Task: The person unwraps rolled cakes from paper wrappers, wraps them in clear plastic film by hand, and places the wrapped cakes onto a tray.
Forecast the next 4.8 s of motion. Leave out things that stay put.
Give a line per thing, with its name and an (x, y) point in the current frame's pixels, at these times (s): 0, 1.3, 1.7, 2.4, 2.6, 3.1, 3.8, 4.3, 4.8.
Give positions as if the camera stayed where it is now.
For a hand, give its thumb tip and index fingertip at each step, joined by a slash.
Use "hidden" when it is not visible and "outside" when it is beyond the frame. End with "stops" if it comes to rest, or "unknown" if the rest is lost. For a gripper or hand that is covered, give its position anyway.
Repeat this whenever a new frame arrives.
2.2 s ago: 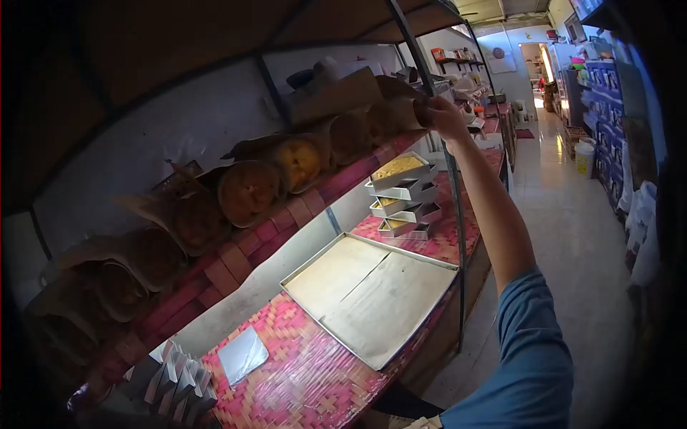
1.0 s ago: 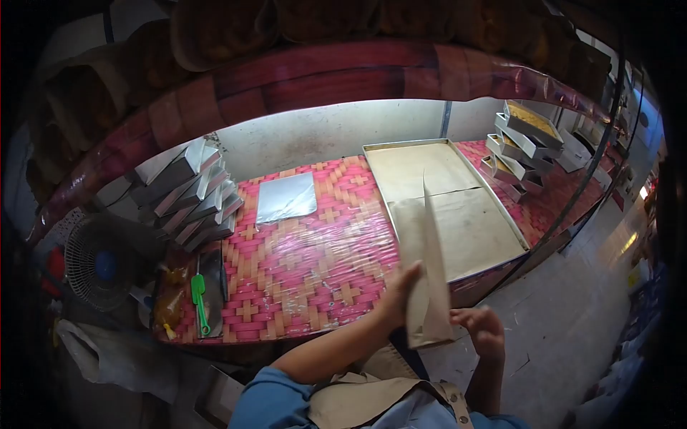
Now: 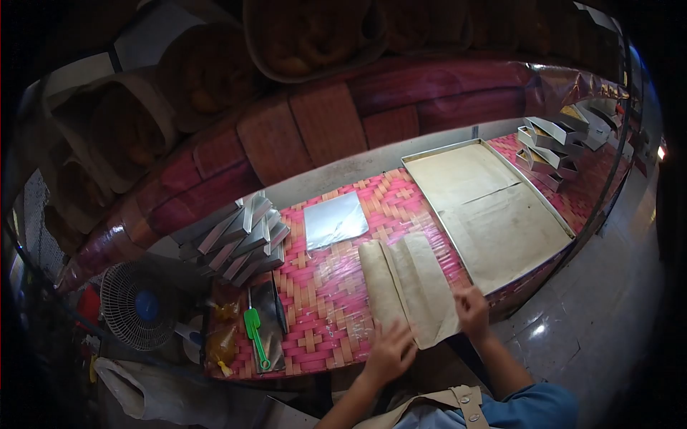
brown paper wrapper: (408, 287) (410, 293) (410, 293) (410, 293) (412, 289) (408, 285) (364, 305) (360, 309) (356, 309)
left hand: (414, 349)/(414, 332) (394, 358)/(385, 347) (393, 359)/(386, 348) (402, 335)/(403, 316) (415, 317)/(408, 295) (411, 306)/(424, 281) (303, 331)/(303, 317) (322, 347)/(322, 339) (320, 346)/(317, 339)
right hand: (457, 300)/(457, 296) (402, 377)/(400, 367) (402, 378)/(401, 367) (389, 375)/(387, 365) (397, 387)/(391, 374) (454, 305)/(447, 298) (442, 288)/(448, 267) (378, 239)/(373, 237) (329, 228)/(328, 222)

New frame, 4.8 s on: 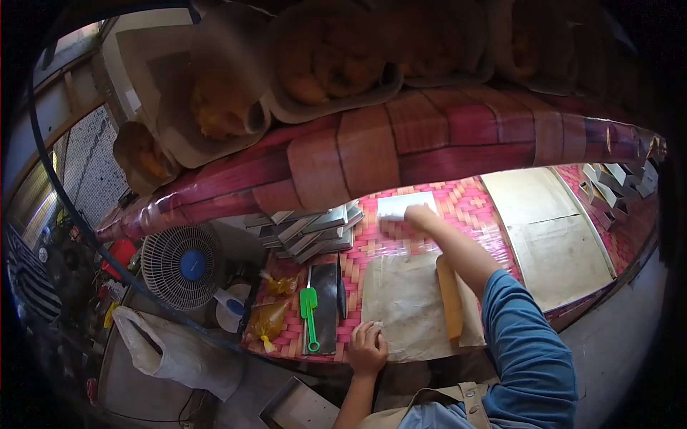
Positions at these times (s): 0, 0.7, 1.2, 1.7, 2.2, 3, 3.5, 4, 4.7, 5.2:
stack of clear plastic sheets: (404, 207) (385, 307) (373, 334) (373, 343) (372, 349) (400, 355) stops
left hand: (379, 337)/(378, 330) (366, 343)/(354, 326) (332, 363)/(322, 358) (334, 367)/(326, 362) (333, 378)/(327, 369) (379, 406)/(359, 385) (378, 395)/(360, 386) (375, 396)/(360, 386) (377, 394)/(363, 385) (380, 391)/(365, 384)
right hand: (406, 222)/(405, 215) (430, 282)/(426, 266) (453, 305)/(452, 302) (460, 301)/(462, 294) (439, 322)/(435, 323) (432, 313)/(440, 309) (435, 309)/(442, 309) (434, 310)/(440, 311) (434, 309)/(441, 311) (437, 310)/(445, 308)

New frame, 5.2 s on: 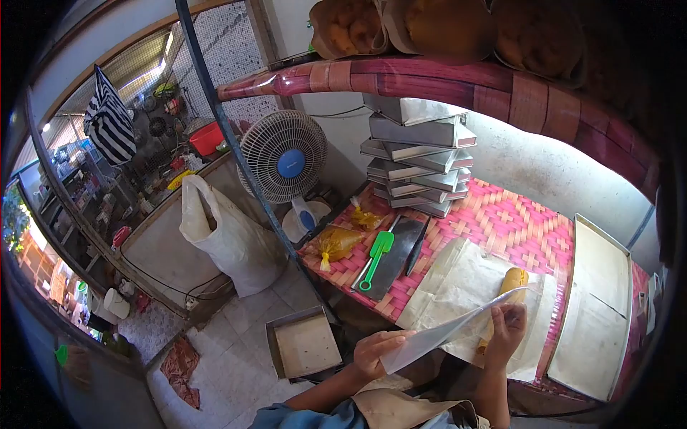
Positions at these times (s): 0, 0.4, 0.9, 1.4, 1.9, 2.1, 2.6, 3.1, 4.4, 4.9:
stack of clear plastic sheets: (443, 331) (448, 327) (429, 309) (414, 305) (451, 298) (458, 279) (511, 214) (516, 239) (506, 235) (513, 231)
single clear plastic film: hidden hidden hidden (494, 253) (504, 271) (533, 268) (589, 349) (595, 345) hidden hidden
left hand: (408, 353)/(405, 338) (402, 343)/(400, 333) (392, 324)/(390, 313) (372, 320)/(368, 303) (389, 314)/(388, 305) (404, 286)/(399, 271) (480, 210)/(478, 205) (494, 233)/(488, 221) (420, 352)/(412, 328) (404, 342)/(397, 329)
right hand: (495, 309)/(502, 310) (485, 315)/(496, 315) (492, 297)/(501, 295) (486, 275)/(493, 271) (505, 284)/(515, 284) (561, 272)/(567, 276) (602, 369)/(602, 371) (610, 356)/(608, 358) (535, 207)/(534, 205) (533, 212)/(535, 213)

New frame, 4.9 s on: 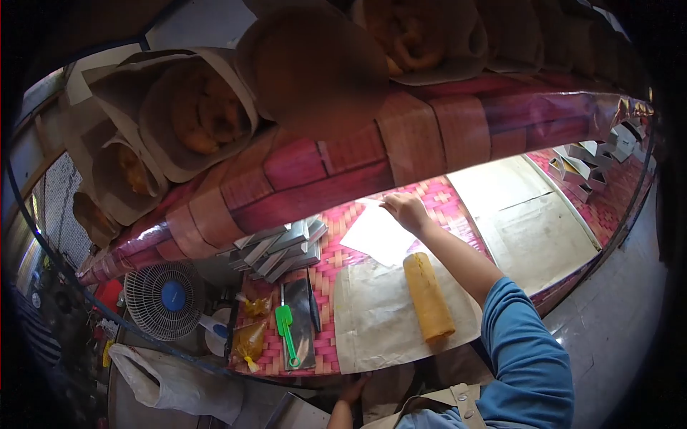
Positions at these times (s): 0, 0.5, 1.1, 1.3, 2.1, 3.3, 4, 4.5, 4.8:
single clear plastic film: hidden hidden hidden hidden (532, 267) (473, 301) (421, 283) (426, 287) (426, 288)
left hand: (369, 375)/(357, 368) (381, 387)/(362, 376) (387, 391)/(364, 377) (384, 390)/(363, 377) outside (368, 317)/(385, 301) (398, 309)/(381, 289) (401, 318)/(391, 298) (403, 318)/(393, 298)
right hand: (384, 206)/(387, 204) (397, 194)/(401, 198) (399, 211)/(404, 206) (396, 210)/(396, 205) (497, 281)/(491, 278) (465, 287)/(464, 287) (452, 268)/(455, 258) stops

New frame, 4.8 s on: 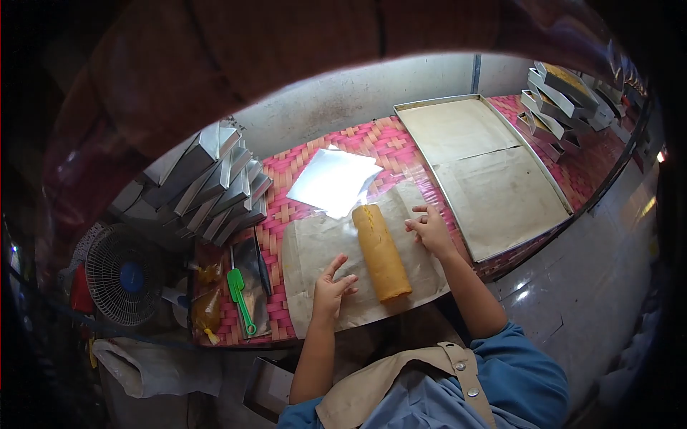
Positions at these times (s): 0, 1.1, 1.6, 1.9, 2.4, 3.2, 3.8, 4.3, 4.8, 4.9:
single clear plastic film: (378, 245) (380, 246) (380, 247) (381, 247) (380, 242) (381, 246) (380, 243) (380, 245) (389, 243) (394, 243)
left hand: (353, 278)/(342, 256) (349, 279)/(341, 261) (355, 286)/(345, 265) (353, 287)/(345, 270) (401, 296)/(385, 263) (382, 307)/(382, 277) (352, 247)/(363, 244) (367, 241)/(368, 239) (388, 248)/(380, 229) (391, 246)/(380, 225)
right hand: (407, 222)/(414, 212) (411, 224)/(416, 213) (412, 228)/(418, 218) (412, 229)/(416, 220) (396, 270)/(393, 250) (421, 291)/(410, 262) (381, 258)/(380, 239) (387, 229)/(383, 236) (397, 227)/(383, 233) (402, 227)/(387, 231)

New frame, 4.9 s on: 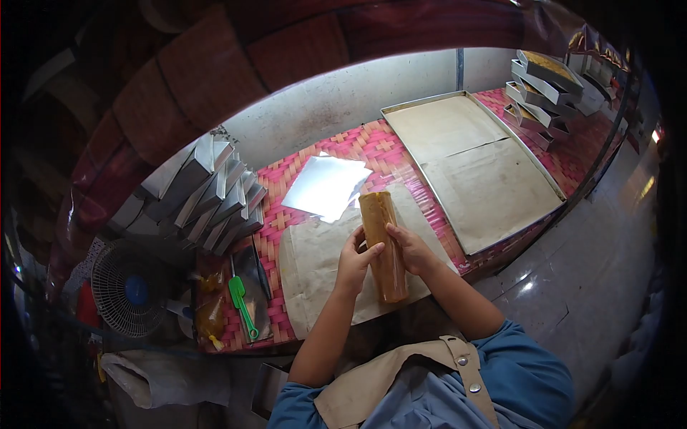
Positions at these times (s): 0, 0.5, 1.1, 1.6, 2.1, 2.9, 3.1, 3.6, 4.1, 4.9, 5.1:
golden rolled cake: (384, 248) (411, 232) (480, 177) (485, 217) (485, 228) (499, 220) (503, 220) (504, 219) stops
single clear plastic film: (383, 241) (412, 227) (479, 173) (480, 214) (480, 226) (490, 217) (492, 217) (496, 222) (487, 224) (525, 202) (525, 202)
left hand: (381, 244)/(369, 225) (378, 242)/(396, 238) (378, 250)/(393, 244) (402, 269)/(406, 261) (421, 263)/(422, 256) (481, 250)/(484, 226) (481, 250)/(485, 226) (480, 247)/(481, 225) (470, 212)/(464, 205) (495, 230)/(491, 211) (493, 241)/(489, 208)
right hand: (390, 225)/(377, 230) (439, 206)/(414, 207) (498, 156)/(475, 158) (497, 229)/(479, 214) (496, 235)/(478, 221) (481, 207)/(482, 205) (479, 202)/(482, 204) (498, 230)/(488, 216) (500, 235)/(492, 218) (501, 233)/(492, 215) (500, 231)/(491, 210)

